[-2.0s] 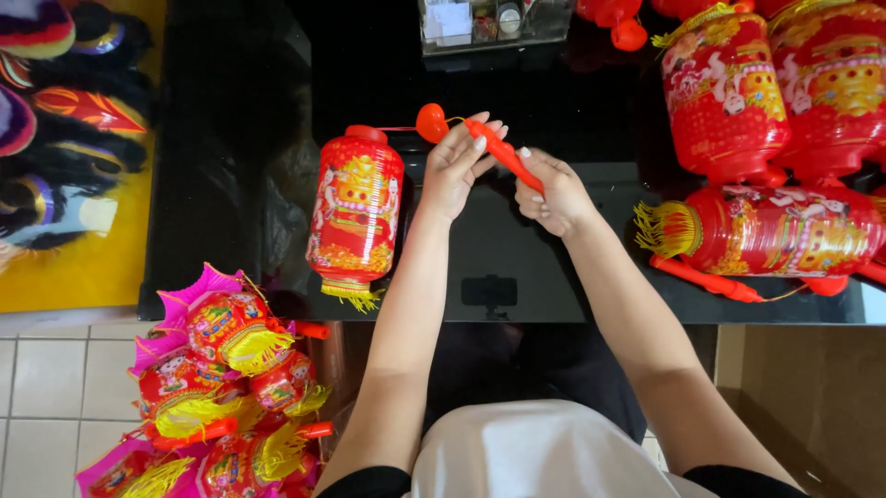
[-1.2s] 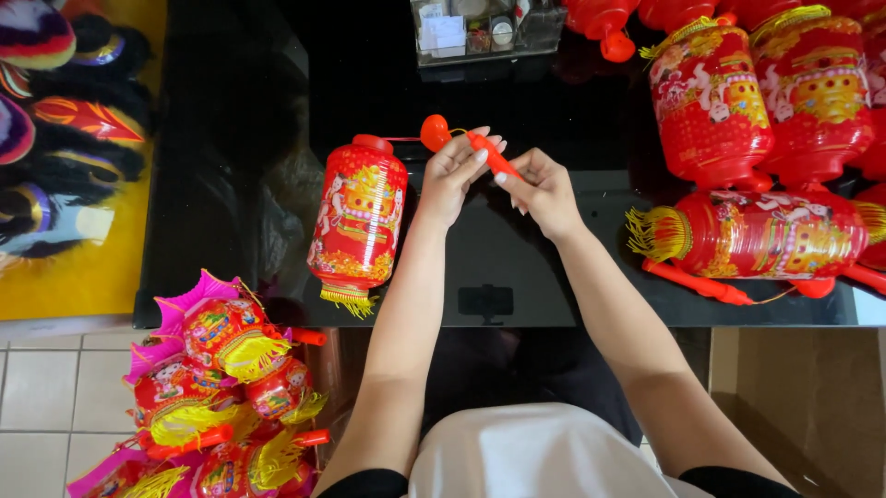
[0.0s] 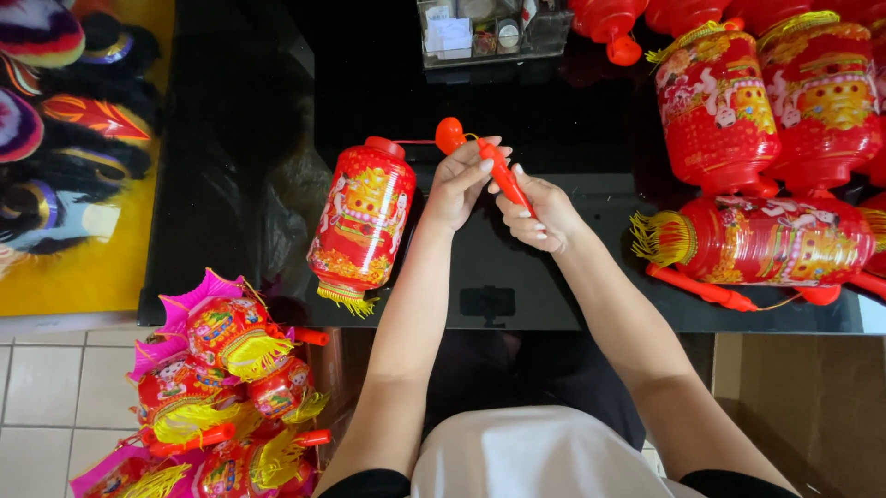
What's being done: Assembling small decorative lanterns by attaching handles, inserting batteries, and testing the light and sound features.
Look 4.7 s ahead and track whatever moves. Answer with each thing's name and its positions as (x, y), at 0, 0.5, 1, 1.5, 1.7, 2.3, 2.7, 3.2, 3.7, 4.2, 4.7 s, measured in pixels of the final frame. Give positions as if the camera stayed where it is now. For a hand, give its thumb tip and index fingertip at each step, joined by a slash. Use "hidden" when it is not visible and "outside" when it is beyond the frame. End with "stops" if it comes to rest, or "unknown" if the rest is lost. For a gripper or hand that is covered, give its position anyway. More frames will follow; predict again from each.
red lantern with yellow tassel: (361, 217) (361, 217) (361, 217) (391, 240) (441, 243) (479, 243) (494, 265) (504, 292) (496, 316) (410, 244) (367, 232)
red plastic lantern handle: (505, 178) (509, 180) (525, 178) (525, 207) (522, 215) (529, 241) (549, 237) (557, 255) (566, 306) (530, 232) (536, 208)
left hand: (490, 163)/(495, 136) (496, 161)/(498, 138) (536, 214)/(507, 179) (421, 229)/(350, 192) (440, 233)/(426, 212) (472, 236)/(469, 208) (496, 330)/(465, 228) (485, 305)/(479, 278) (492, 358)/(449, 266) (420, 227)/(378, 215) (533, 222)/(511, 190)
right hand: (516, 161)/(506, 190) (515, 166)/(498, 181) (523, 165)/(515, 173) (518, 194)/(515, 199) (525, 204)/(508, 199) (529, 229)/(511, 225) (535, 258)/(531, 245) (576, 302)/(557, 272) (560, 323)/(555, 290) (535, 215)/(517, 210) (546, 217)/(542, 203)

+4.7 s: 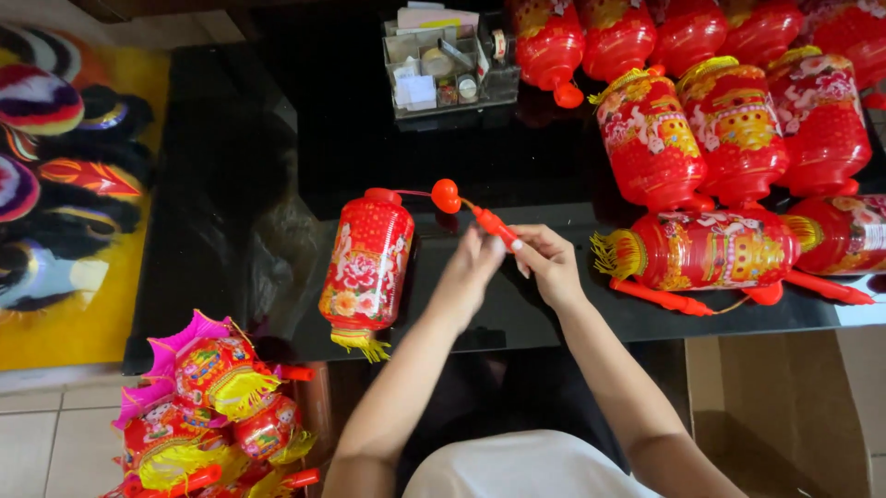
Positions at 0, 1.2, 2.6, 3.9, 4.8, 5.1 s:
red plastic lantern handle: (504, 235) (491, 237) (494, 234) (440, 231) (483, 220) (458, 223)
left hand: (499, 246)/(480, 220) (464, 221)/(473, 207) (463, 219)/(470, 204) (422, 199)/(440, 200) stops
right hand: (513, 242)/(509, 230) (506, 252)/(513, 241) (514, 249)/(519, 241) (427, 242)/(446, 240) (467, 212)/(467, 195) (453, 234)/(457, 198)

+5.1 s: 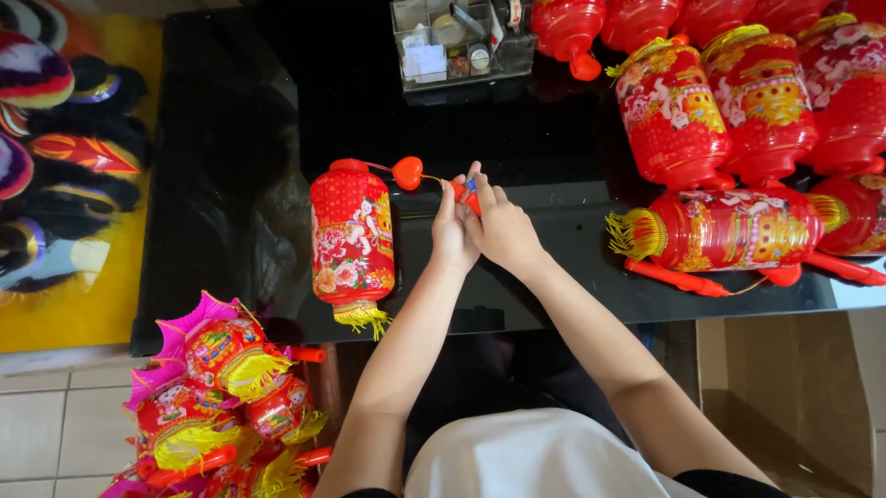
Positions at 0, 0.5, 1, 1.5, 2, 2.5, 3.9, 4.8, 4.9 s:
red plastic lantern handle: (475, 205) (510, 172) (513, 203) (476, 206) (486, 213) (485, 208) (484, 203) stops
blue and white battery: (472, 185) (510, 153) (516, 162) stops
blue and white battery: (473, 209) (487, 195) (502, 180) stops
left hand: (443, 182)/(463, 179) (470, 177)/(468, 171) (463, 183)/(468, 177) (439, 178)/(449, 178) (452, 183)/(454, 179) (453, 182)/(453, 175) (451, 181)/(448, 172) (450, 177)/(453, 163) (450, 178)/(454, 164)
right hand: (469, 216)/(474, 179) (504, 179)/(520, 147) (505, 218)/(511, 198) (497, 225)/(500, 227) (495, 229)/(504, 222) (497, 228)/(505, 220) (500, 227)/(507, 215) (505, 219)/(511, 205) (505, 218)/(511, 205)

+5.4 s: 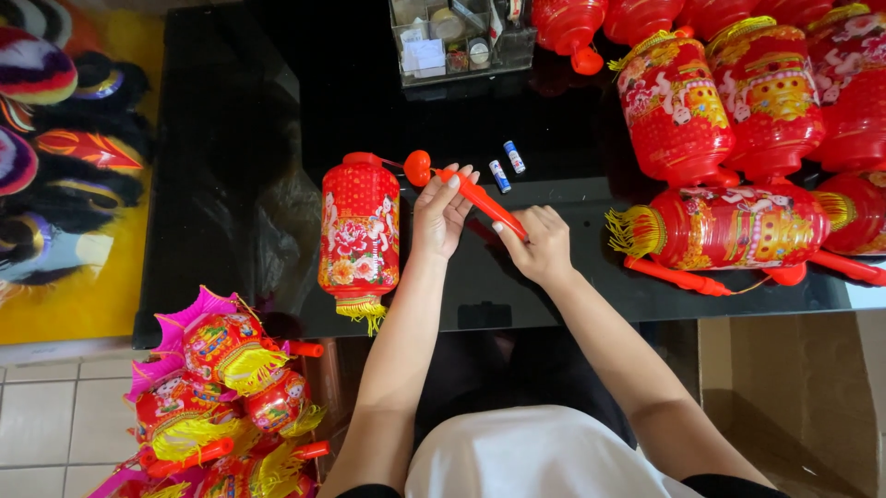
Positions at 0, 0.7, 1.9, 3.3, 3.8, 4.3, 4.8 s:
red lantern with yellow tassel: (360, 228) (360, 228) (360, 228) (407, 232) (630, 298) (834, 407) (721, 330)
red plastic lantern handle: (487, 203) (484, 201) (489, 206) (525, 256) (674, 326) (721, 344) (746, 354)
left hand: (456, 180)/(454, 165) (454, 181)/(451, 160) (463, 184)/(462, 166) (425, 284)/(363, 200) (585, 357)/(587, 269) (736, 403)/(758, 329) (637, 285)/(636, 250)
right hand: (497, 224)/(506, 220) (498, 224)/(507, 210) (490, 226)/(505, 214) (530, 286)/(529, 270) (639, 332)/(653, 294) (822, 452)/(805, 400) (714, 329)/(712, 339)

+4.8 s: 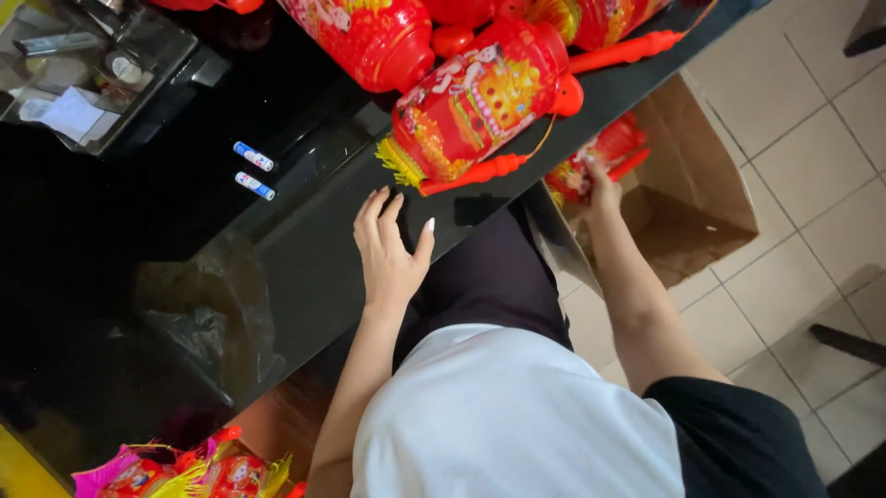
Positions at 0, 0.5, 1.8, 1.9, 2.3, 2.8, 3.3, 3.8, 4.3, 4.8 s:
red lantern with yellow tassel: (479, 107) (479, 107) (455, 184) (424, 242) (378, 320) (321, 275) (271, 235) (301, 227) (308, 223) (319, 200)
red plastic lantern handle: (473, 174) (473, 174) hidden hidden hidden (375, 163) (347, 210) (353, 236) (355, 231) (373, 224)
left hand: (430, 223)/(402, 196) (431, 218)/(408, 197) (305, 362)/(296, 256) (314, 416)/(310, 268) (280, 420)/(283, 305) (259, 358)/(246, 281) (267, 317)/(246, 262) (252, 328)/(238, 267) (354, 341)/(267, 267) (331, 342)/(312, 303)
right hand: (589, 160)/(596, 167) (567, 145)/(568, 150) (409, 242)/(357, 300) (401, 308)/(368, 371) (543, 65)/(568, 36) (380, 188)/(362, 190) (335, 228)/(303, 212) (322, 290)/(287, 212) (325, 286)/(294, 215) (343, 269)/(312, 196)

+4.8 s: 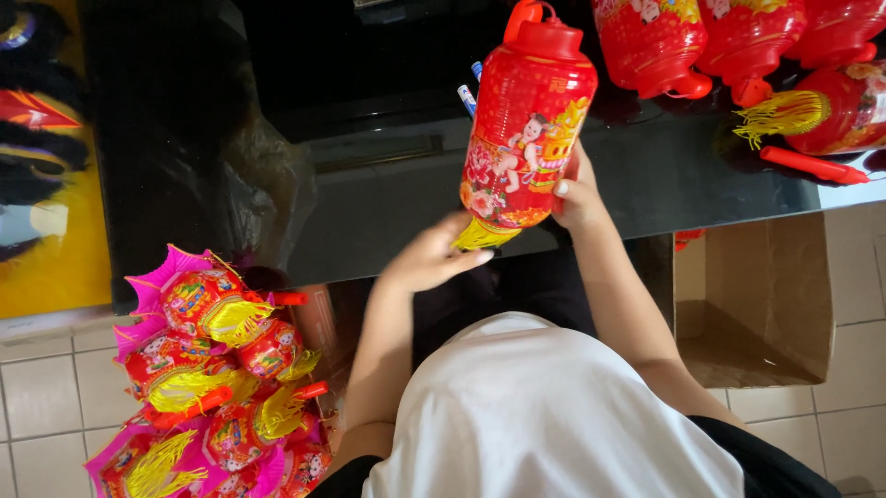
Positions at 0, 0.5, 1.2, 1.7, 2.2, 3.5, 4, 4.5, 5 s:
red lantern with yellow tassel: (527, 131) (445, 139) (456, 155) (452, 155) (453, 157) (475, 168) (473, 193) (480, 207) (470, 170)
red plastic lantern handle: (568, 173) (570, 131) (541, 149) (531, 155) (545, 143) (540, 163) (545, 195) (549, 177) hidden
left hand: (484, 248)/(480, 208) (433, 153)/(442, 129) (426, 167)/(455, 152) (422, 166)/(452, 153) (425, 168)/(452, 152) (471, 233)/(447, 143) (484, 236)/(429, 142) (466, 219)/(453, 197) (489, 239)/(429, 144)
right hand: (547, 189)/(545, 120) (574, 125)/(549, 114) (549, 135)/(526, 123) (541, 145)/(526, 123) (560, 134)/(527, 145) (530, 182)/(525, 165) (522, 199)/(525, 181) (548, 234)/(543, 200) (533, 186)/(530, 176)

